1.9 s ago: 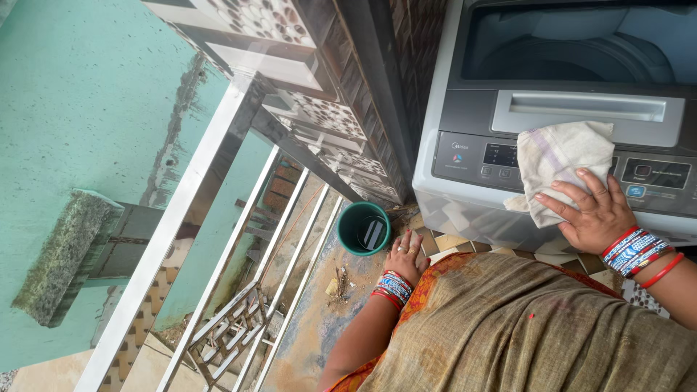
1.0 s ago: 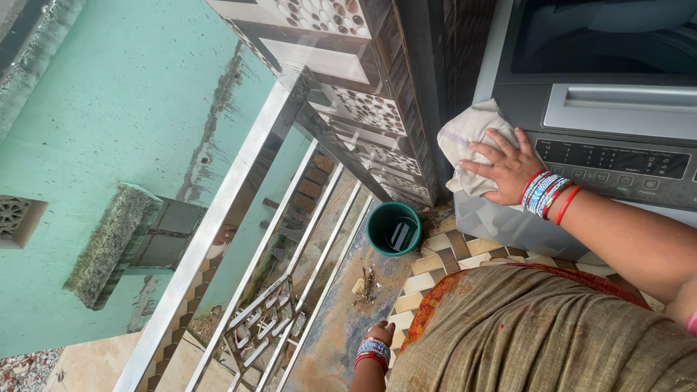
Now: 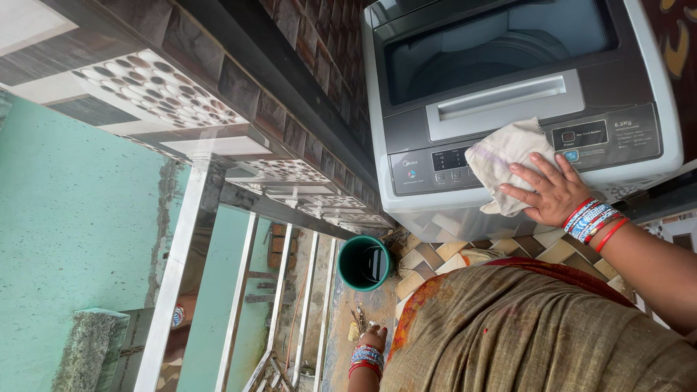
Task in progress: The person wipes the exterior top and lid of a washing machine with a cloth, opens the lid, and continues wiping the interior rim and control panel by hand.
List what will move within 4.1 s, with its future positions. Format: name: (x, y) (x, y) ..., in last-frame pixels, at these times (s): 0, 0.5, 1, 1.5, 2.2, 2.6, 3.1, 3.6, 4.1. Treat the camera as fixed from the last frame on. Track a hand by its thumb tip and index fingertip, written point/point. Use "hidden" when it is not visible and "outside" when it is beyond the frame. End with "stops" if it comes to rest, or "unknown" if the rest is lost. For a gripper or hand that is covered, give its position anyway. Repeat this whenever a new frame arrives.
off-white cleaning cloth: (510, 163) (613, 141) (626, 136) (601, 124) (529, 137) (460, 148) (430, 151) (426, 153) (391, 113)
left hand: (387, 325)/(379, 324) (396, 311)/(387, 308) (413, 317)/(402, 315) (433, 332)/(419, 324) (428, 321)/(417, 319) (413, 273)/(406, 267) (463, 199)/(446, 159) (465, 163)/(441, 129) (421, 117)/(401, 92)
right hand: (524, 207)/(502, 186) (602, 195)/(593, 162) (593, 181)/(598, 146) (565, 174)/(567, 131) (518, 192)/(505, 152) (464, 196)/(444, 162) (459, 161)/(453, 122) (529, 159)/(534, 125) (541, 165)/(548, 135)

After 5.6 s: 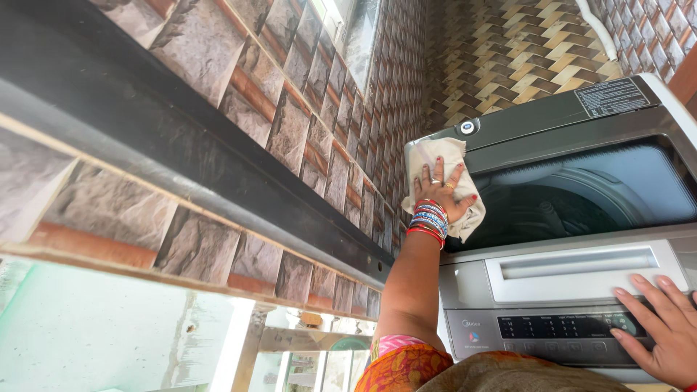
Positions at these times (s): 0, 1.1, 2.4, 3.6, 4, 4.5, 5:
off-white cleaning cloth: (441, 183) (449, 208) (498, 179) (623, 186) (595, 209) (518, 220) (455, 233)
left hand: (476, 198)/(461, 164) (490, 234)/(469, 201) (532, 208)/(523, 177) (635, 217)/(633, 205) (592, 219)/(583, 210) (513, 232)/(507, 225) (468, 251)/(466, 238)
right hand: (616, 327)/(621, 291) (604, 329)/(606, 287) (602, 331)/(603, 290) (592, 325)/(596, 286) (594, 324)/(598, 284) (593, 326)/(595, 286) (593, 329)/(595, 289)

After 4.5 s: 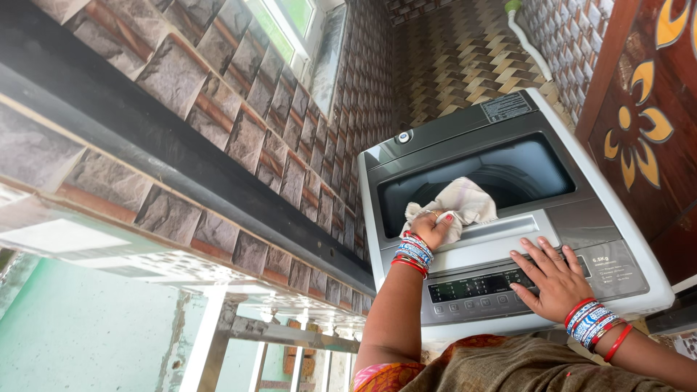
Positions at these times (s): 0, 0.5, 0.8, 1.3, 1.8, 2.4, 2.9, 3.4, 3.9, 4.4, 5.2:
off-white cleaning cloth: (455, 208) (405, 224) (393, 244) (401, 275) (386, 230) (380, 195) (378, 200) (380, 226) (392, 265) (426, 279) (508, 252)
left hand: (451, 218)/(448, 214) (416, 239)/(415, 227) (419, 256)/(409, 238) (432, 297)/(414, 270) (411, 242)/(397, 221) (403, 205)/(392, 186) (396, 213)/(390, 194) (396, 248)/(391, 223) (415, 289)/(405, 258) (455, 309)/(444, 274) (539, 300)/(533, 263)
right hand: (515, 287)/(513, 253) (515, 290)/(513, 256) (516, 288)/(515, 254) (517, 286)/(515, 253) (516, 285)/(515, 252) (519, 289)/(518, 255) (518, 286)/(518, 253) (518, 283)/(518, 250) (520, 290)/(519, 257) (522, 291)/(520, 257) (570, 286)/(579, 251)

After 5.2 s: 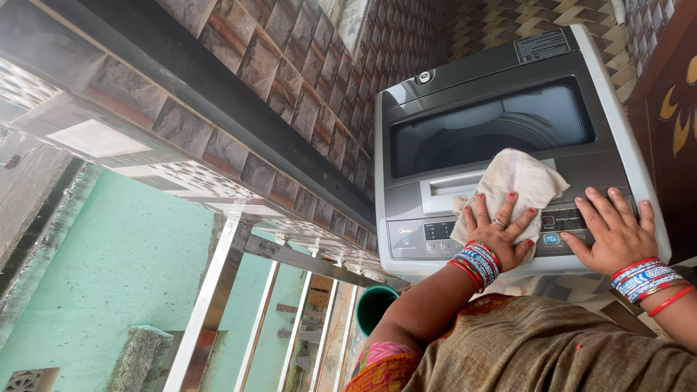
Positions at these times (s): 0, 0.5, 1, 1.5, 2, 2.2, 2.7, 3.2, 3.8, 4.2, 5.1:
off-white cleaning cloth: (510, 198) (502, 213) (416, 201) (405, 181) (424, 177) (427, 173) (476, 166) (504, 162) (545, 177) (527, 185) (403, 191)
left hand: (532, 244)/(533, 210) (508, 265)/(518, 234) (434, 235)/(432, 208) (426, 206)/(423, 181) (440, 208)/(441, 181) (445, 204)/(445, 177) (494, 203)/(495, 174) (523, 201)/(524, 170) (550, 225)/(559, 192) (530, 237)/(540, 204) (432, 214)/(420, 190)

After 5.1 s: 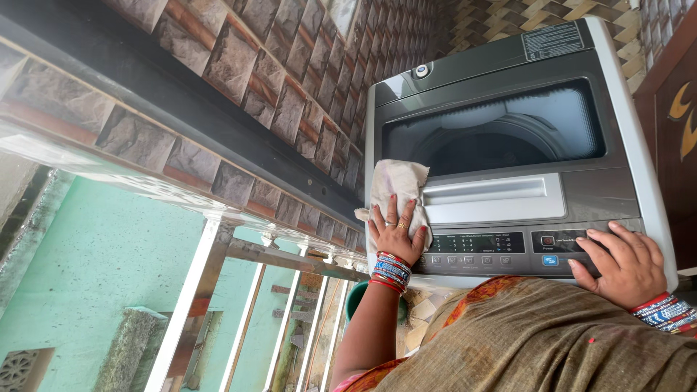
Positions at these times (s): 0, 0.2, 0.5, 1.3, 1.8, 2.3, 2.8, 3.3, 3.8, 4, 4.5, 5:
off-white cleaning cloth: (395, 201) (389, 196) (385, 183) (389, 137) (389, 147) (388, 164) (392, 212) (441, 224) (487, 213) (510, 210) (556, 208) (579, 197)
left hand: (425, 227)/(413, 201) (418, 216)/(404, 191) (411, 197)/(398, 175) (414, 156)/(405, 130) (411, 165)/(404, 141) (399, 186)/(400, 166) (415, 240)/(408, 214) (461, 268)/(461, 237) (496, 269)/(505, 237) (506, 268)/(522, 238) (535, 267)/(560, 238) (561, 254)/(588, 223)

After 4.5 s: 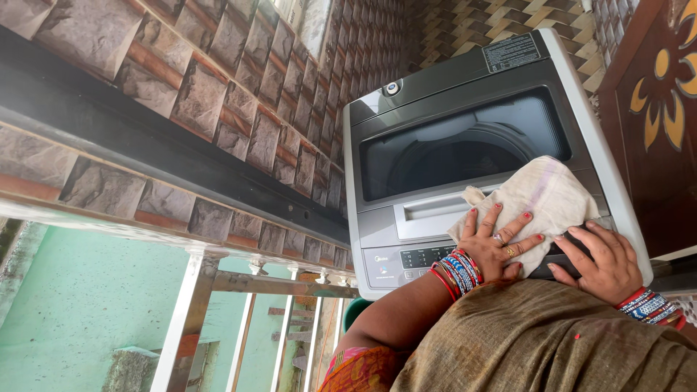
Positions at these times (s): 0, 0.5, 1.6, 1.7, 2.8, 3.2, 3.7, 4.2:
off-white cleaning cloth: (534, 208) (554, 195) (493, 158) (483, 156) (381, 148) (396, 134) (453, 104) (500, 107)
left hand: (521, 269)/(541, 237) (544, 253)/(566, 220) (506, 201)/(510, 167) (496, 198)/(499, 165) (407, 159)/(390, 137) (421, 146)/(411, 121) (478, 123)/(475, 95) (523, 136)/(525, 107)
right hand: (551, 264)/(559, 238) (550, 264)/(559, 239) (545, 265)/(553, 242) (545, 265)/(553, 242) (547, 273)/(553, 249) (555, 269)/(550, 249) (542, 278)/(540, 255) (545, 267)/(534, 255)

